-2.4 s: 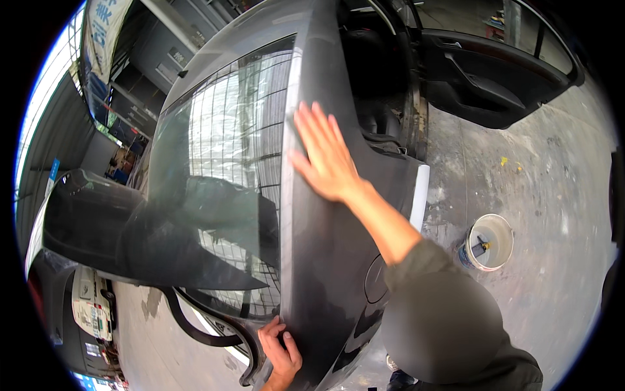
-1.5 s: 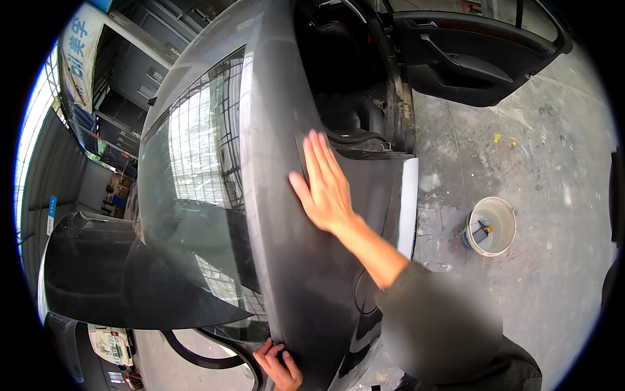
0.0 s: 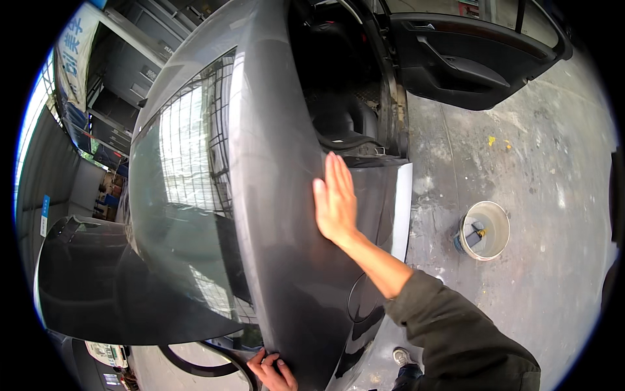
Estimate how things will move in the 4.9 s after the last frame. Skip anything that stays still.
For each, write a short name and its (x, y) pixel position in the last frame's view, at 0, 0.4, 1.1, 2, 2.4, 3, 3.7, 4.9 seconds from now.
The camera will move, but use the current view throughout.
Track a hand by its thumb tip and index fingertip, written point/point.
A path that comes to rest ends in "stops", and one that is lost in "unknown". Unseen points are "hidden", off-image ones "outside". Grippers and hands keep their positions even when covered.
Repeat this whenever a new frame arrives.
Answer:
left hand: (279, 361)/(273, 353) (281, 359)/(275, 352) (283, 360)/(279, 353) (271, 372)/(262, 363) (262, 385)/(256, 378) (345, 357)/(341, 345) (404, 302)/(403, 286) (456, 305)/(465, 279)
right hand: (319, 180)/(333, 155) (304, 225)/(325, 181) (262, 210)/(262, 153) (269, 304)/(249, 269) (272, 363)/(265, 339) (399, 345)/(401, 330) (405, 295)/(416, 287) (453, 258)/(461, 253)

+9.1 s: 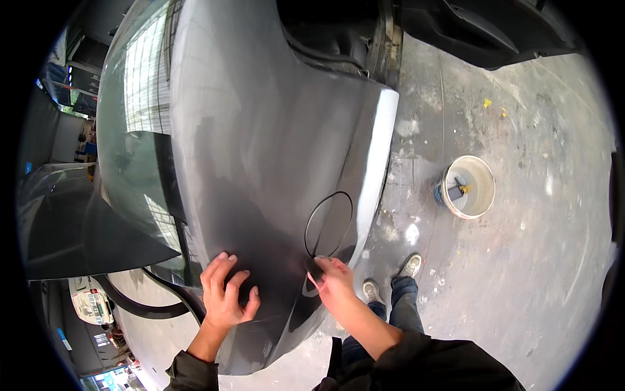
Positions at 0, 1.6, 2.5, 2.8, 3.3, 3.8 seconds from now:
dark gray sandpaper sheet: (315, 269) (327, 264) (336, 263) (334, 271) (345, 205) (340, 199)
left hand: (249, 289)/(243, 275) (260, 281)/(258, 265) (254, 282)/(254, 268) stops
right hand: (323, 252)/(326, 255) (321, 246)/(322, 241) (335, 260)/(333, 257) (324, 256)/(325, 250) (334, 209)/(330, 205) (337, 203)/(323, 206)

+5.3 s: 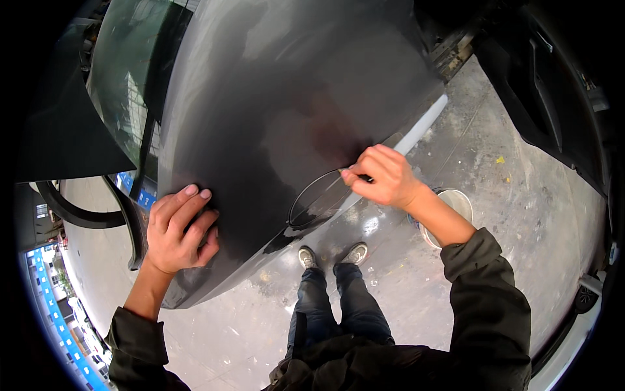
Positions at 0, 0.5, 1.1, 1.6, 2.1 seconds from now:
dark gray sandpaper sheet: (361, 177) (361, 193) (281, 240) (333, 214) (351, 285)
left hand: (206, 225)/(211, 215) (201, 226)/(204, 212) (203, 222)/(206, 207) (202, 215)/(204, 200) (202, 206)/(207, 174)
right hand: (349, 171)/(364, 179) (356, 180)/(361, 176) (299, 220)/(304, 229) (347, 163)/(337, 165) (351, 269)/(355, 267)

